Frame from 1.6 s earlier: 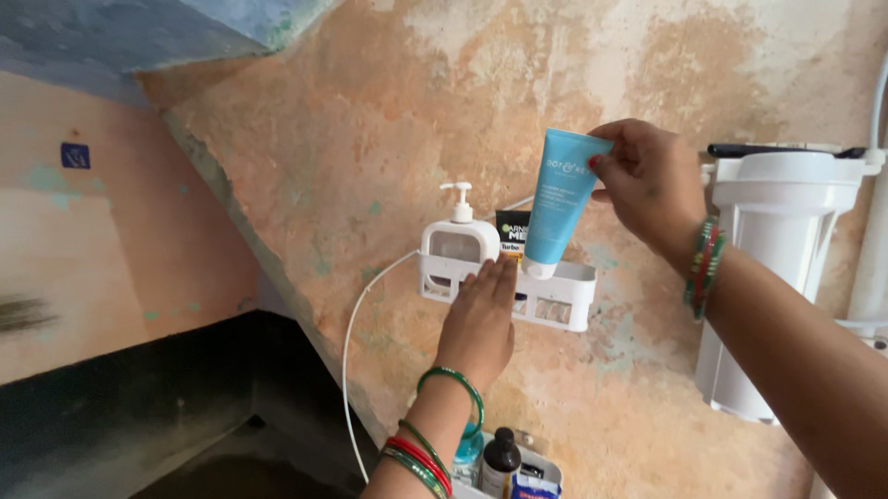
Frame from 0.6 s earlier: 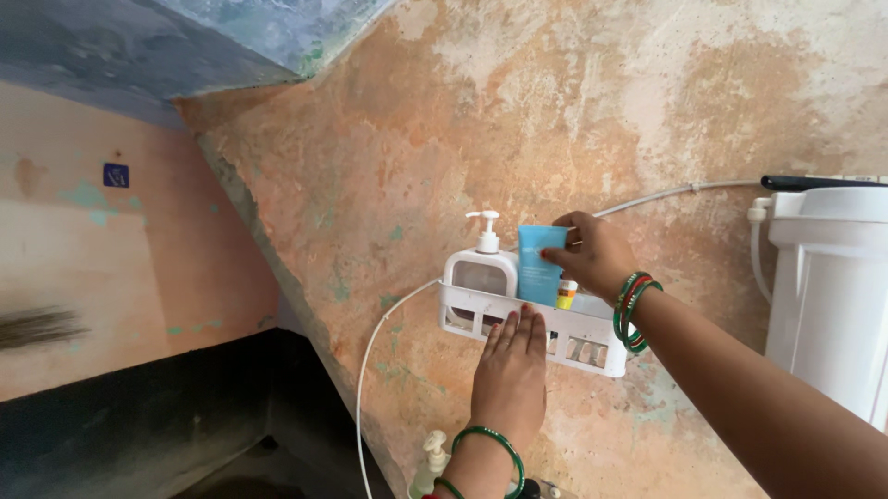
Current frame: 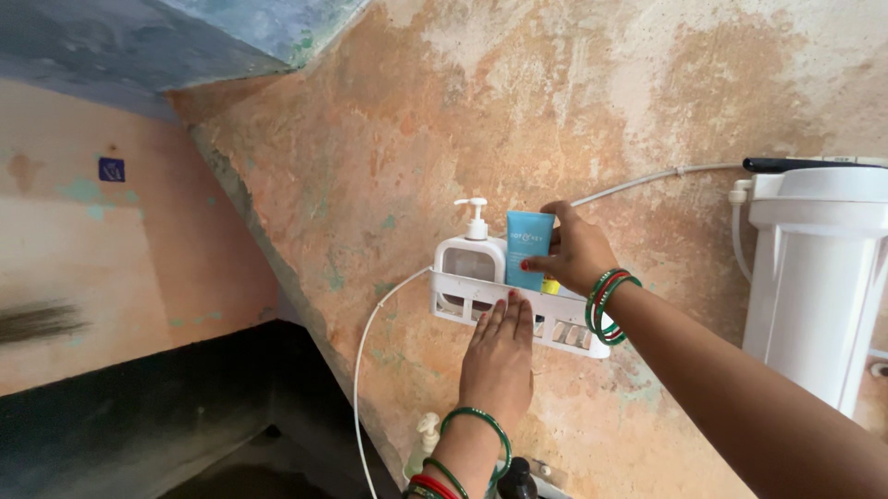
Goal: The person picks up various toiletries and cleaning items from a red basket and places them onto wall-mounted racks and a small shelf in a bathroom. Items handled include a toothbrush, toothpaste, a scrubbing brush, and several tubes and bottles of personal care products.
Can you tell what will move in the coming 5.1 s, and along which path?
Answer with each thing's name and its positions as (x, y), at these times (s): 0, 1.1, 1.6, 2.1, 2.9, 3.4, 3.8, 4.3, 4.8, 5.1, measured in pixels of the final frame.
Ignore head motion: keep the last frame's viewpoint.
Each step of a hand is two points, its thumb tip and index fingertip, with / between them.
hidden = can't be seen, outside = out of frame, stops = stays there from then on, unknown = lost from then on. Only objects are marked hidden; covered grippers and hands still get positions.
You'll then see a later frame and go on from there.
light blue tube: (526, 255) (541, 210) stops
blue Rin detergent packet: (531, 458) (531, 458) (531, 458) (535, 450) (475, 406) (451, 387) (514, 384) (571, 420) (572, 428) (581, 434)
black and pink sachets: outside outside outside (533, 475) (524, 447) (538, 427) (550, 409) (603, 450) stops
dark bottle with black cap: (518, 484) (520, 416) (510, 415) (507, 416) (500, 440) (500, 440) (500, 440) hidden hidden hidden
left hand: (518, 351)/(521, 299) (506, 414)/(517, 400) (505, 439)/(514, 417) (509, 449)/(519, 412) (460, 408)/(455, 379) (429, 396)/(424, 362) (496, 387)/(488, 358) (558, 406)/(565, 389) (540, 401)/(547, 399) (553, 405)/(557, 403)
right hand: (527, 266)/(545, 215) (531, 460)/(527, 423) (550, 401)/(544, 395) (538, 438)/(537, 425) (526, 456)/(534, 443) (520, 449)/(531, 442) (563, 415)/(569, 407) (619, 438)/(621, 426) stops

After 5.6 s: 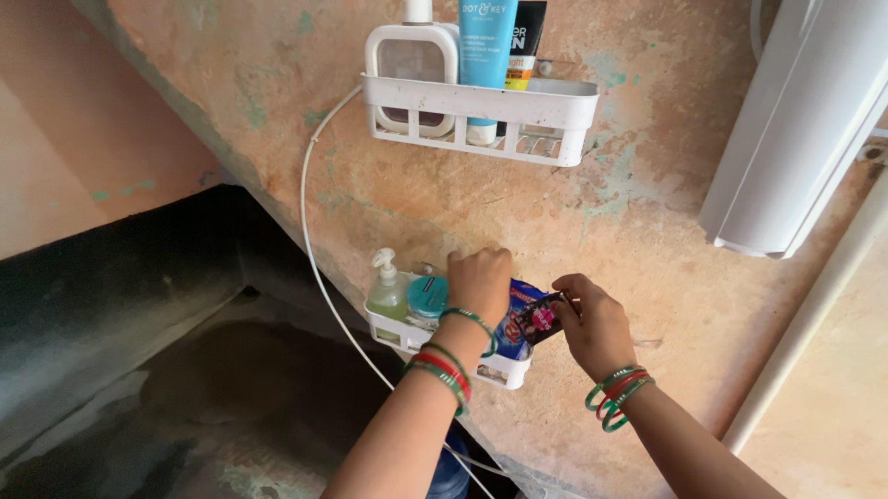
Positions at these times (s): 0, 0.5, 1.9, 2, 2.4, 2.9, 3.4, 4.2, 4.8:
black and pink sachets: (542, 319) (532, 321) (533, 312) (529, 308) (505, 330) (490, 367) stops
dark bottle with black cap: hidden (500, 313) (483, 306) (481, 304) (476, 290) (494, 212) outside (498, 99) (530, 72)
left hand: (503, 273)/(504, 272) (493, 316)/(492, 290) (487, 314)/(477, 266) (487, 319)/(474, 268) (478, 303)/(471, 257) (502, 248)/(487, 173) (481, 172)/(484, 105) (474, 198)/(477, 141) (474, 193)/(477, 136)
right hand: (558, 302)/(559, 284) (546, 304)/(546, 295) (549, 296)/(542, 285) (545, 291)/(538, 279) (509, 312)/(508, 290) (486, 265)/(531, 177) (533, 112)/outside (500, 159)/(522, 75) (518, 134)/(532, 92)

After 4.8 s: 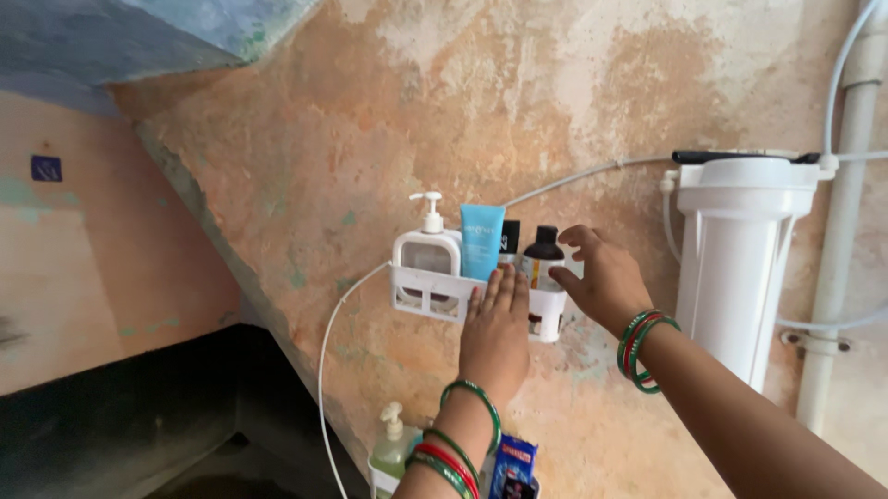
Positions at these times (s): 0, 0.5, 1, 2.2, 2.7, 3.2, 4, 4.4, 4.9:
blue Rin detergent packet: (513, 467) (513, 467) (513, 467) (559, 380) (614, 244) (553, 262) (567, 278) (561, 253) (561, 253)
left hand: (514, 321)/(518, 273) (515, 358)/(529, 324) (521, 395)/(534, 374) (539, 402)/(531, 354) (555, 355)/(548, 293) (535, 359)/(535, 302) (529, 345)/(534, 295) (530, 338)/(535, 282) (523, 366)/(534, 343)
right hand: (554, 275)/(566, 242) (567, 344)/(567, 333) (552, 396)/(551, 391) (570, 378)/(568, 356) (633, 236)/(637, 203) (568, 240)/(574, 226) (584, 258)/(586, 247) (569, 276)/(574, 252) (540, 352)/(543, 348)

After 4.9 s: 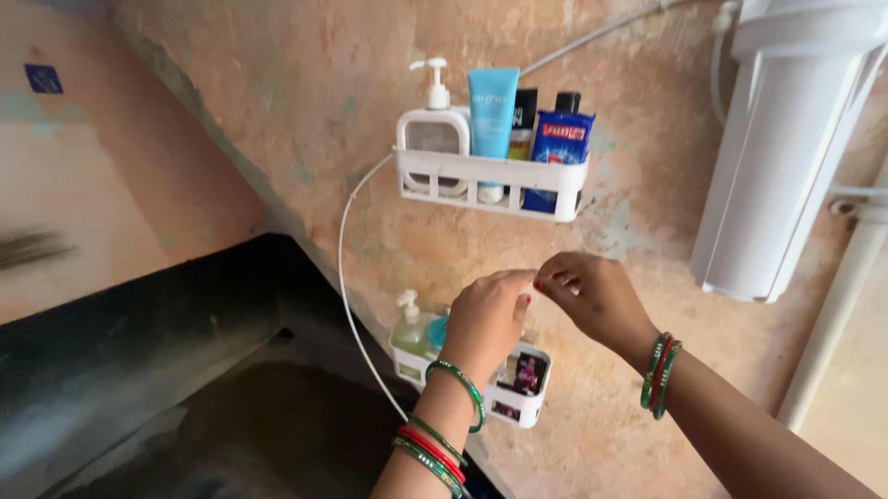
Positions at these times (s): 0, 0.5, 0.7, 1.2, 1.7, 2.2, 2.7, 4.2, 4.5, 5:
black and pink sachets: (527, 374) (520, 410) (525, 380) (527, 327) (514, 312) (539, 213) (501, 199) (500, 209) (501, 201) (501, 194)
left hand: (525, 298)/(535, 275) (505, 392)/(505, 378) (507, 387)/(500, 371) (505, 336)/(520, 340) (504, 321)/(504, 298) (520, 290)/(503, 246) (534, 308)/(513, 250) (531, 282)/(517, 229) (526, 276)/(517, 225) (515, 272)/(504, 221)
right hand: (542, 284)/(545, 280) (525, 405)/(532, 402) (536, 365)/(536, 364) (549, 312)/(544, 313) (544, 304)/(539, 289) (562, 220)/(566, 202) (514, 203)/(528, 165) (538, 206)/(540, 181) (528, 214)/(535, 172) (525, 214)/(540, 173)

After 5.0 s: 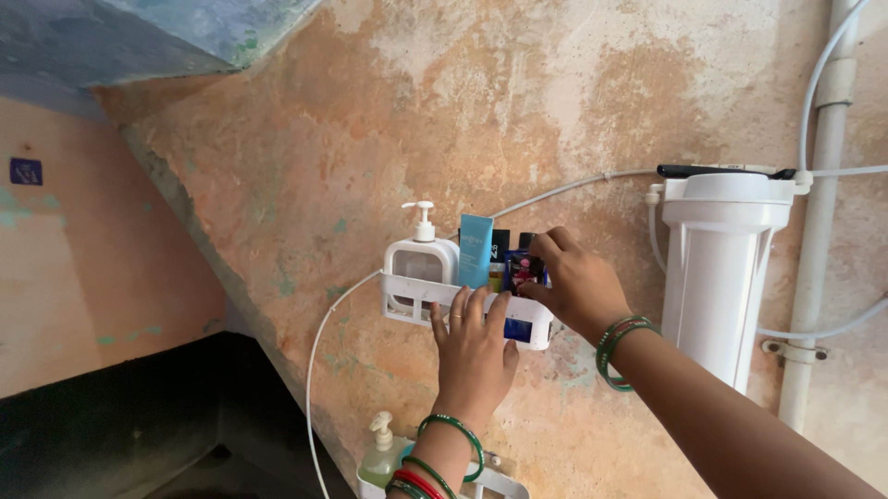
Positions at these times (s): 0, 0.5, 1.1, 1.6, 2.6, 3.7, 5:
light blue tube: (475, 256) (475, 256) (491, 262) (493, 272) (494, 279) stops
black and pink sachets: (527, 274) (542, 331) stops
left hand: (511, 346)/(502, 295) (506, 344)/(487, 292) (512, 377)/(487, 318) (515, 382)/(487, 323) (645, 325)/(649, 278) unknown
right hand: (523, 290)/(538, 253) (546, 288)/(550, 286) (495, 273)/(517, 247) (509, 276)/(529, 222) (773, 275)/(696, 273) unknown

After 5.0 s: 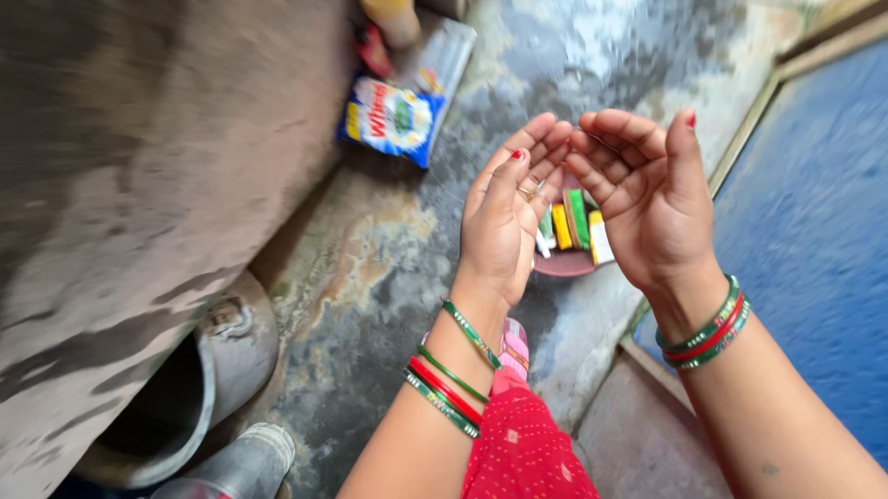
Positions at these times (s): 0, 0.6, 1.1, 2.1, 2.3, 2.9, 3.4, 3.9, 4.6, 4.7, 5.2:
left hand: (519, 155)/(547, 124) (514, 252)/(518, 246) (520, 262)/(523, 253) unknown
right hand: (696, 121)/(608, 124) (520, 281)/(530, 267) (532, 269)/(535, 267) unknown

